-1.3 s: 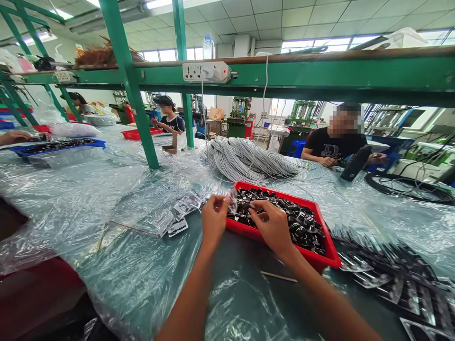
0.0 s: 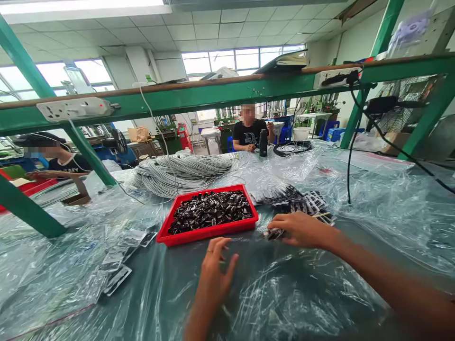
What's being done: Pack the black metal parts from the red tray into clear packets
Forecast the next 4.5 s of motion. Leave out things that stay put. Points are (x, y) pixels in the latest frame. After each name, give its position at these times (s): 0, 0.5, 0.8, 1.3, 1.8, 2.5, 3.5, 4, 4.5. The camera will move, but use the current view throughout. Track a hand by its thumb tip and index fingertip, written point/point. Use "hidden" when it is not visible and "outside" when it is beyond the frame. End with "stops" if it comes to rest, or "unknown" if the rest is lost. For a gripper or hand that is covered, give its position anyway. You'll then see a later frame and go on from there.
thin wooden stick: hidden hidden hidden (192, 255) (194, 258) (199, 251) (205, 255) (203, 264) (203, 264)
clear packet with white card: (274, 232) (206, 287) (207, 288) (196, 315) (189, 321) (194, 317) (196, 303) (179, 284) (185, 219)
left hand: (233, 253)/(231, 241) (213, 277)/(200, 269) (206, 288)/(193, 282) (204, 328)/(194, 296) (204, 323)/(186, 296) (206, 314)/(195, 306) (203, 305)/(197, 290) (167, 286)/(170, 277) (186, 213)/(185, 211)
right hand: (281, 238)/(268, 233) (247, 246)/(231, 234) (230, 233)/(225, 249) (171, 267)/(185, 288) (166, 287)/(182, 308) (170, 279)/(187, 292) (182, 279)/(200, 292) (205, 263)/(193, 267) (191, 217)/(179, 209)

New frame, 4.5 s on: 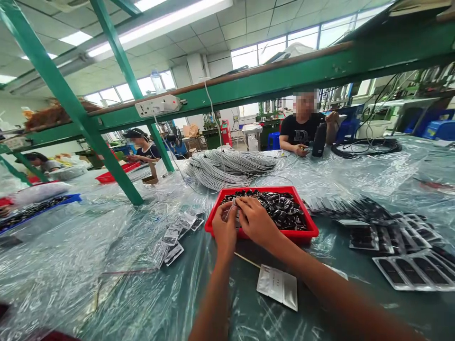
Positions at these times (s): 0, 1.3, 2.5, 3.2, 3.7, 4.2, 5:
thin wooden stick: (249, 261) (249, 261) (249, 261) (249, 261) (249, 261) (249, 261) (292, 216)
clear packet with white card: (233, 212) (232, 218) (227, 215) (228, 212) (226, 215) (190, 223) hidden
left hand: (235, 206)/(232, 203) (227, 216)/(227, 211) (224, 210)/(225, 205) (228, 212)/(226, 213) (230, 215)/(228, 218) (187, 217)/(189, 218) (273, 301)/(272, 268)
right hand: (239, 211)/(229, 201) (244, 207)/(239, 203) (231, 218)/(235, 200) (231, 219)/(226, 213) (232, 221)/(229, 221) (230, 209)/(224, 204) (269, 222)/(285, 235)

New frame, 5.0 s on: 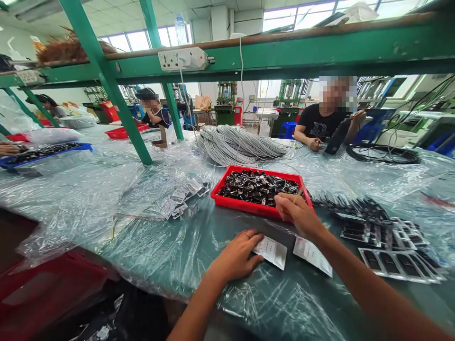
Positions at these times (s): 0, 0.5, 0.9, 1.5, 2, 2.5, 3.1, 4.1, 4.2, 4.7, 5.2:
thin wooden stick: (296, 197) (263, 215) (263, 221) (264, 215) (281, 211) (276, 215) (259, 227) stops
clear packet with white card: (270, 250) (244, 251) (243, 253) (248, 251) (255, 245) (253, 244) (241, 207) (239, 196) (238, 193) (238, 194) (236, 184)
left hand: (261, 261)/(266, 238) (251, 256)/(243, 247) (251, 255)/(244, 249) (254, 255)/(245, 244) (257, 256)/(247, 244) (257, 253)/(249, 243) (236, 200)/(238, 202) (231, 190)/(237, 190) (231, 190)/(235, 186) (237, 186)/(232, 181) (230, 182)/(227, 181)
right hand: (275, 198)/(286, 212) (242, 211)/(248, 234) (238, 223)/(249, 244) (243, 213)/(253, 231) (257, 213)/(267, 229) (253, 218)/(264, 235) (262, 213)/(248, 207) (251, 180)/(248, 180) (254, 177)/(250, 174) (239, 189)/(235, 187) (239, 184)/(242, 180)

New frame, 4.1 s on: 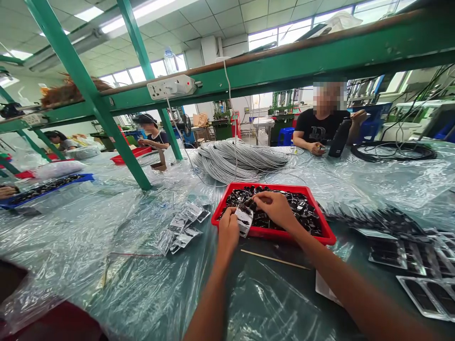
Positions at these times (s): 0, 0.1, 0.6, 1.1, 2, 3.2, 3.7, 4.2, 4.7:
thin wooden stick: (273, 260) (273, 260) (273, 260) (273, 260) (273, 260) hidden (307, 234) (304, 245) (300, 253)
clear packet with white card: (243, 220) (241, 216) (242, 219) (239, 207) (239, 213) hidden hidden hidden hidden
clear packet with white card: (330, 288) (330, 288) (330, 288) (330, 288) (330, 288) (352, 293) (291, 287) (285, 292) (281, 290)
left hand: (234, 214)/(241, 212) (234, 213)/(238, 208) (239, 210)/(234, 203) (231, 206)/(229, 204) (240, 212)/(239, 214) (327, 299)/(343, 281) (291, 294)/(280, 264) (288, 295)/(279, 271) (286, 294)/(278, 276)
right hand: (255, 200)/(251, 200) (257, 197)/(253, 193) (242, 212)/(237, 211) (241, 207)/(244, 201) (237, 215)/(247, 213) (376, 283)/(352, 278) (294, 230)/(290, 254) (282, 239)/(283, 264) (277, 243)/(279, 269)

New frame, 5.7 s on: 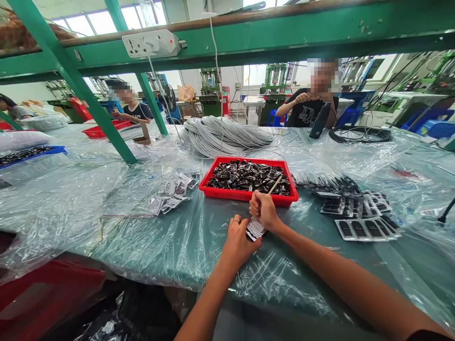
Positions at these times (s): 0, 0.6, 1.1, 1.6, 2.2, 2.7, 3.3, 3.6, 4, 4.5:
thin wooden stick: (271, 190) (282, 194) (278, 196) (266, 219) (248, 211) stops
clear packet with white card: (255, 228) (259, 227) (261, 226) (244, 228) (225, 173) (225, 177) (222, 172) (224, 177) (214, 174) (225, 161)
left hand: (256, 238)/(253, 223) (258, 238)/(253, 225) (263, 231)/(256, 223) (242, 219)/(239, 213) (223, 172)/(221, 169) (222, 172)/(220, 170) (220, 173)/(218, 171) (224, 173)/(221, 169) (210, 171)/(210, 171) (221, 169)/(220, 168)
right hand: (253, 190)/(258, 206) (263, 197)/(270, 212) (260, 196)/(265, 211) (277, 222)/(268, 223) (227, 175)/(224, 170) (229, 172)/(226, 173) (224, 178)/(220, 172) (224, 176)/(225, 178) (231, 169)/(229, 163) (230, 165)/(232, 163)

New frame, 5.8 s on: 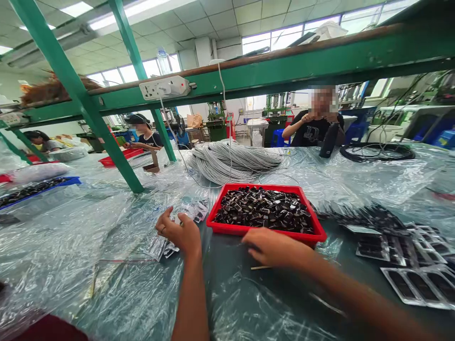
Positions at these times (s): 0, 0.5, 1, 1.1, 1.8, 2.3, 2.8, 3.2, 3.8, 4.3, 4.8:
thin wooden stick: (269, 267) outside hidden outside (286, 265) (294, 271) (302, 253) (298, 262) (321, 250) (323, 256) (340, 272)
clear packet with white card: hidden hidden (344, 282) (309, 284) (270, 284) (269, 286) (277, 284) (276, 287) (288, 278) stops
left hand: (181, 215)/(175, 207) (364, 283)/(367, 268) (333, 279)/(335, 270) (299, 278)/(298, 267) (283, 297)/(268, 272) (278, 292)/(267, 277) (282, 297)/(269, 269) (281, 293)/(271, 276) (295, 286)/(280, 270) (291, 286)/(279, 273) (290, 285)/(278, 270)
right hand: (253, 245)/(246, 246) outside outside outside (259, 241)/(262, 268) (263, 247)/(270, 276) (276, 237)/(285, 258) (270, 246)/(281, 272) (286, 232)/(294, 253) (286, 237)/(294, 259) (295, 247)/(308, 272)

